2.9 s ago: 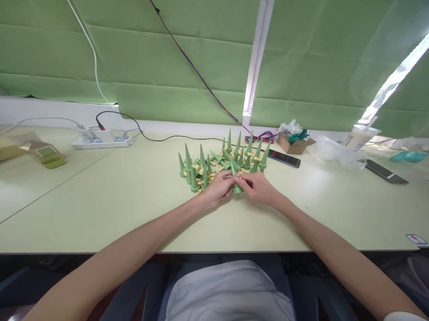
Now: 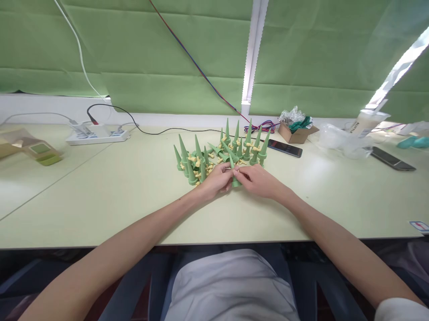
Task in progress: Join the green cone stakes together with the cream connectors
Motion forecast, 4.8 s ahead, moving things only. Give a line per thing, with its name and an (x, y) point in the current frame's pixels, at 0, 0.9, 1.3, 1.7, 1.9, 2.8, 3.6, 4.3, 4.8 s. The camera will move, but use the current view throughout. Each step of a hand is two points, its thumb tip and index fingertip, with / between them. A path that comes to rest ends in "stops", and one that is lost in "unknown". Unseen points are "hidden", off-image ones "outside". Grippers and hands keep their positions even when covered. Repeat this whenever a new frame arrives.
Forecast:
left hand: (243, 170)/(235, 174) (246, 168)/(235, 171) (243, 163)/(234, 171) stops

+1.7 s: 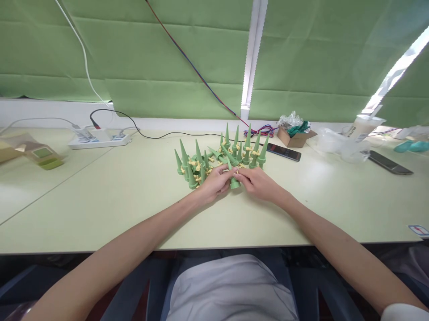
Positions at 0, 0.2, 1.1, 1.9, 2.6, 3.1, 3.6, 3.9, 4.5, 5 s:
left hand: (242, 167)/(234, 175) (242, 166)/(234, 175) (243, 165)/(233, 174) (243, 166)/(233, 176) (243, 167)/(237, 176) (243, 167)/(236, 177) (242, 171)/(237, 179) (242, 170)/(234, 180) (240, 164)/(226, 174) (239, 164)/(224, 174)

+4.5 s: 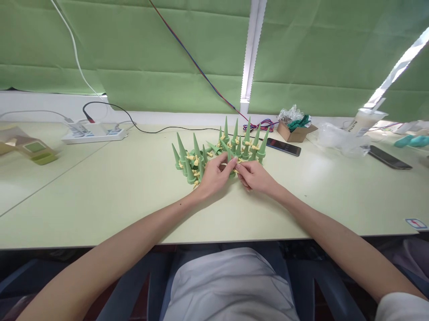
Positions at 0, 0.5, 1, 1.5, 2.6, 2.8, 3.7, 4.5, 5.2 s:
left hand: (238, 158)/(225, 169) (237, 158)/(223, 169) (237, 159)/(224, 170) (237, 161)/(236, 169) (238, 162)/(237, 169) (238, 163)/(236, 169) (239, 164)/(235, 172) stops

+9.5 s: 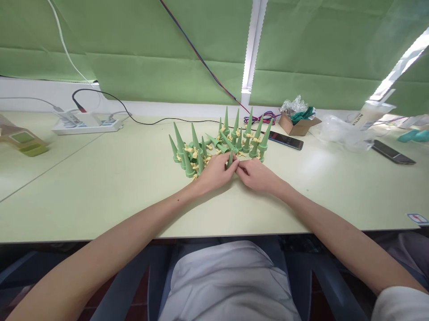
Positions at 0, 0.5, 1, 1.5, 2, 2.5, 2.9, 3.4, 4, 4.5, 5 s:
right hand: (238, 168)/(243, 179) (238, 168)/(241, 180) (238, 168)/(240, 180) (238, 168)/(241, 180) (238, 168)/(241, 180) (238, 169)/(241, 180) (238, 168)/(241, 180) (238, 169)/(244, 180) (239, 169)/(242, 181) (239, 169)/(244, 180) (232, 160)/(241, 174)

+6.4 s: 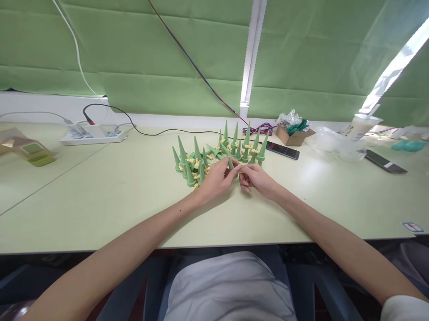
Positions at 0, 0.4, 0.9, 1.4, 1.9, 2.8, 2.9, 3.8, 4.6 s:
left hand: (240, 167)/(239, 170) (240, 166)/(238, 170) (239, 167)/(237, 173) (239, 166)/(235, 174) (240, 167)/(237, 175) (241, 170)/(236, 179) stops
right hand: (235, 170)/(244, 179) (234, 168)/(244, 181) (235, 177)/(245, 184) (235, 176)/(245, 184) (236, 177)/(245, 185) (239, 181)/(247, 188) stops

